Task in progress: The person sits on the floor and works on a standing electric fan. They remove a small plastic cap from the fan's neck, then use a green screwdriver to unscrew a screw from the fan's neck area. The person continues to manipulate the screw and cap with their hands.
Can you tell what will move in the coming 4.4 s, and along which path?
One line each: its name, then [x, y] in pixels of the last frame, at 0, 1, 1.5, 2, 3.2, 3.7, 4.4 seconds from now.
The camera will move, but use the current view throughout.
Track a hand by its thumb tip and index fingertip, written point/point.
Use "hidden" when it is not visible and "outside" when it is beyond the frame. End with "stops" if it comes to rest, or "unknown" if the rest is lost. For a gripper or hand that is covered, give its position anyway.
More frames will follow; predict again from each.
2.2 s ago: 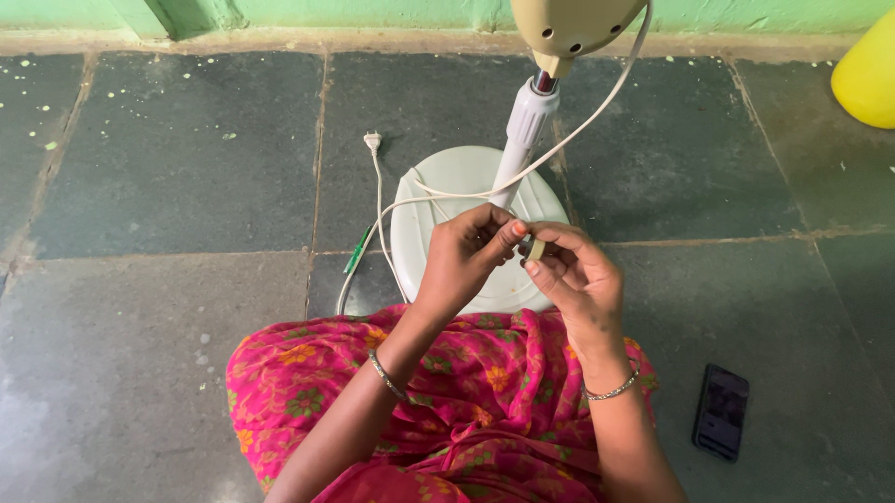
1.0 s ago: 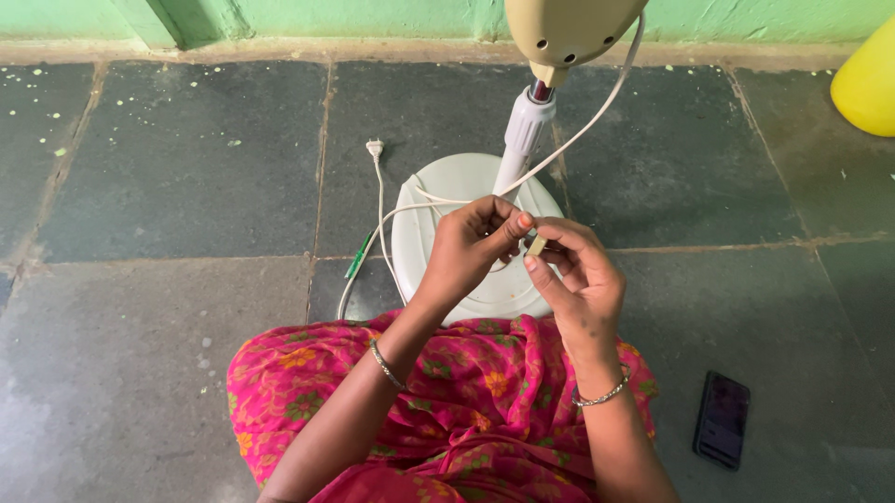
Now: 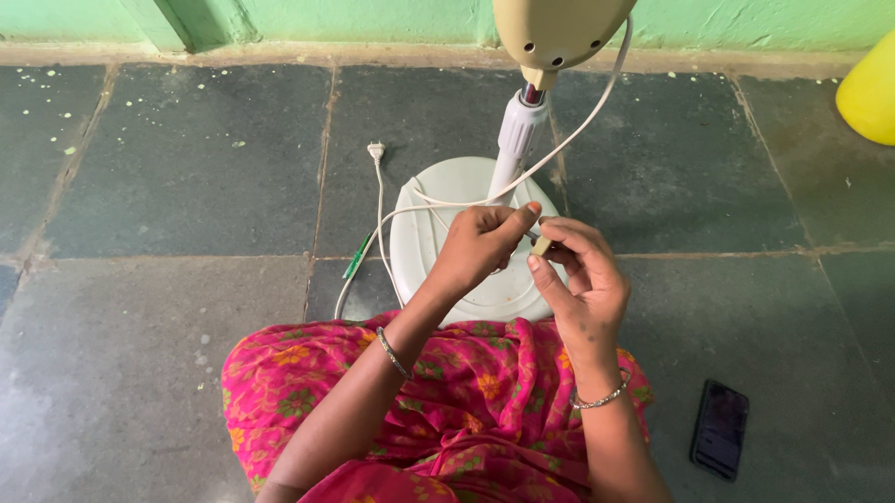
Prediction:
beige plastic cap with bolt: [540, 245] [538, 243] [539, 240] [544, 236] [520, 236] [490, 234] [457, 236]
left hand: [533, 205]/[511, 249] [521, 220]/[517, 237] [528, 202]/[521, 230] [522, 228]/[528, 216] [452, 205]/[470, 223] [359, 239]/[372, 236] [360, 272]/[361, 276]
right hand: [532, 260]/[546, 229] [531, 258]/[544, 226] [531, 255]/[546, 223] [535, 253]/[549, 220] [513, 250]/[522, 219] [502, 238]/[498, 220] [467, 237]/[462, 223]

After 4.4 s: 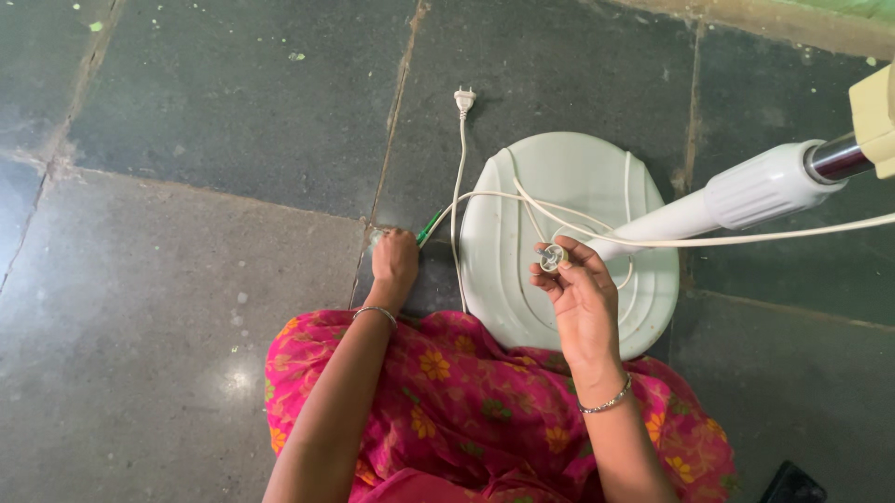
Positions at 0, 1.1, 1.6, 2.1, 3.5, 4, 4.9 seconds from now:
green screwdriver: [428, 229] [648, 328] [583, 347] [590, 349] [614, 355] [619, 357] [630, 359]
small metal nut: hidden hidden hidden [574, 254] [599, 257] [611, 263] [630, 266]
left hand: [409, 241]/[409, 244] [567, 275]/[571, 251] [556, 249]/[550, 188] [572, 258]/[552, 171] [589, 253]/[592, 151] [601, 267]/[610, 150] [615, 262]/[632, 155]
right hand: [566, 264]/[561, 240] [612, 299]/[601, 299] [559, 330]/[557, 317] [564, 331]/[561, 317] [581, 332]/[576, 317] [584, 332]/[579, 317] [593, 329]/[588, 311]

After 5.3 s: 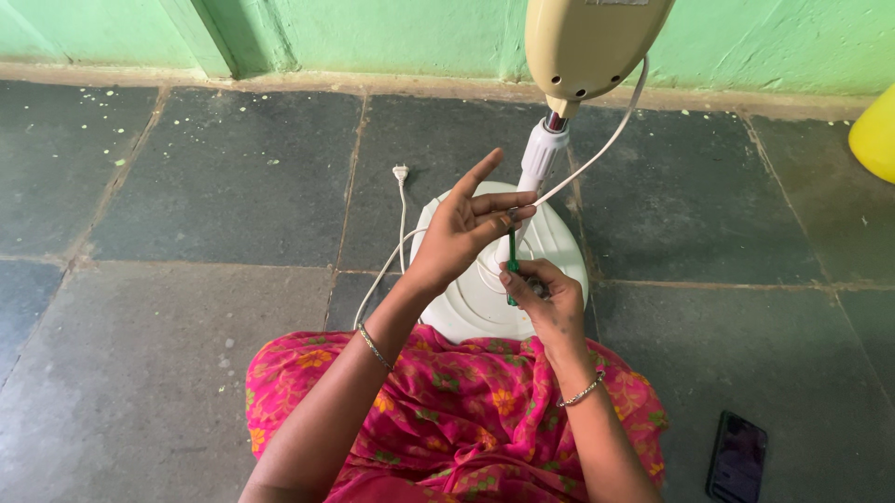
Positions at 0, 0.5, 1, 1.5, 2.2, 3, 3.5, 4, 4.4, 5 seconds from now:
green screwdriver: [512, 261] [515, 259] [527, 253] [534, 248] [533, 245] [533, 244] [535, 245] [541, 240] [544, 228] [551, 224]
small metal nut: [513, 214] hidden hidden hidden hidden hidden hidden [545, 194] [549, 185] [561, 178]
left hand: [502, 222]/[494, 152] [515, 218]/[502, 151] [531, 210]/[518, 142] [543, 209]/[518, 139] [532, 198]/[496, 139] [534, 200]/[500, 133] [538, 205]/[507, 135] [529, 231]/[522, 176] [539, 236]/[539, 211] [535, 266]/[532, 237]
right hand: [503, 277]/[503, 269] [506, 274]/[506, 269] [517, 268]/[517, 263] [523, 262]/[524, 254] [521, 259]/[522, 252] [523, 258]/[523, 250] [522, 259]/[524, 253] [529, 258]/[530, 248] [536, 247]/[537, 247] [542, 237]/[541, 228]

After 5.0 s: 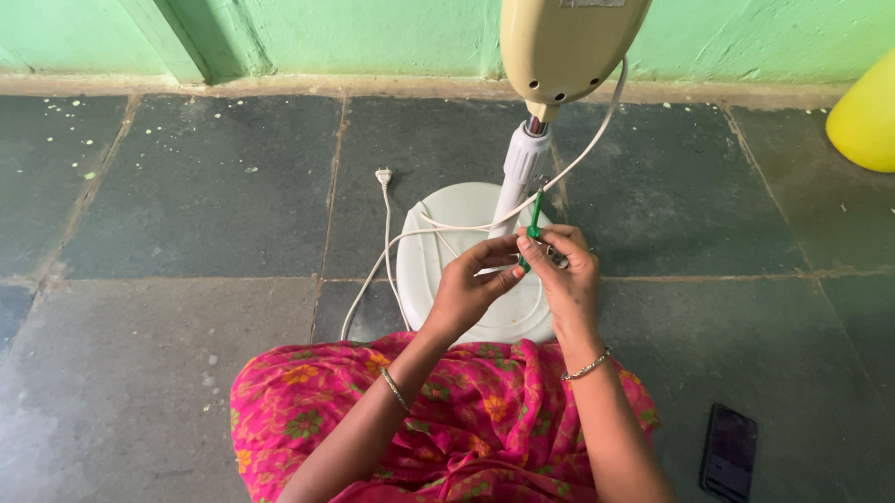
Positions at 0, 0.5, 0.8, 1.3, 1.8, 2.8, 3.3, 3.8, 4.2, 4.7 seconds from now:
beige plastic cap with bolt: [554, 256] hidden hidden hidden [586, 255] [587, 261] stops
green screwdriver: [533, 228] [531, 224] [532, 220] [530, 199] [524, 186] [530, 182] stops
small metal nut: [541, 180] [541, 173] [542, 171] [540, 151] [531, 136] [537, 138] stops
left hand: [518, 270]/[515, 241] [528, 267]/[522, 243] [528, 258]/[525, 239] [533, 239]/[524, 221] [527, 227]/[518, 207] [532, 218]/[523, 197] stops
right hand: [523, 242]/[523, 232] [519, 239]/[521, 232] [520, 236]/[522, 229] [568, 222]/[558, 210] [601, 243]/[600, 230] [601, 247]/[601, 237] stops

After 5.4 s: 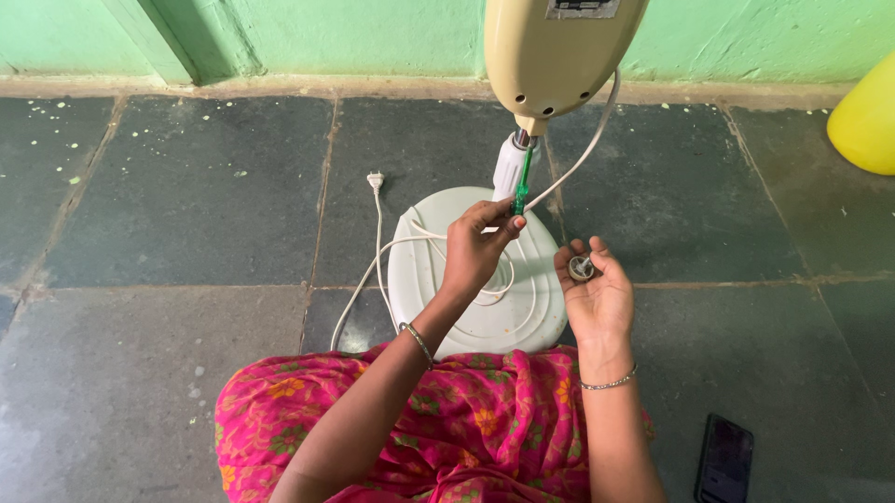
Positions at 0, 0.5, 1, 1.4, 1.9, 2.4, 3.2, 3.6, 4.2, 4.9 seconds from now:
beige plastic cap with bolt: [580, 267] [576, 247] [560, 173] [552, 171] stops
green screwdriver: [523, 183] [521, 182] [520, 193] hidden hidden hidden [511, 198] [510, 200] [504, 202] [474, 196]
left hand: [523, 221]/[517, 196] [523, 219]/[516, 193] [521, 220]/[516, 193] [513, 221]/[515, 195] [510, 218]/[516, 193] [510, 219]/[514, 193] [509, 217]/[503, 201] [508, 215]/[503, 199] [494, 232]/[485, 218] [476, 231]/[466, 216]
right hand: [597, 254]/[595, 243] [584, 217]/[580, 210] [525, 141]/[542, 142] stops

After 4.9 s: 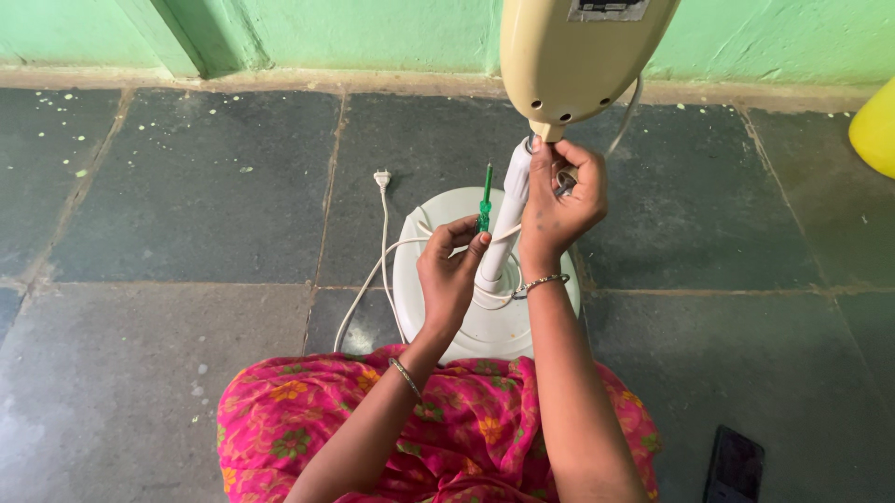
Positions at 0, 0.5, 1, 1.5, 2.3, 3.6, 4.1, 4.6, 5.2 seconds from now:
beige plastic cap with bolt: [565, 183] [568, 210] [587, 187] [577, 188] [582, 208] [580, 261] [572, 256] stops
green screwdriver: [485, 200] [491, 188] [506, 110] [529, 121] [490, 125] [531, 253] stops
small metal nut: hidden [546, 175] [606, 152] [583, 146] [591, 168] hidden hidden [556, 209] [557, 209]
left hand: [487, 236]/[477, 220] [496, 228]/[484, 201] [550, 155]/[523, 110] [569, 149]/[548, 93] [529, 166]/[515, 123] [515, 284]/[522, 263] stops
right hand: [539, 140]/[552, 147] [538, 185]/[549, 179] [600, 153]/[599, 151] [593, 155]/[587, 151] [589, 179]/[586, 170] [574, 221]/[562, 217] [563, 217]/[552, 212] [558, 219]/[551, 211] [566, 214]/[552, 211]

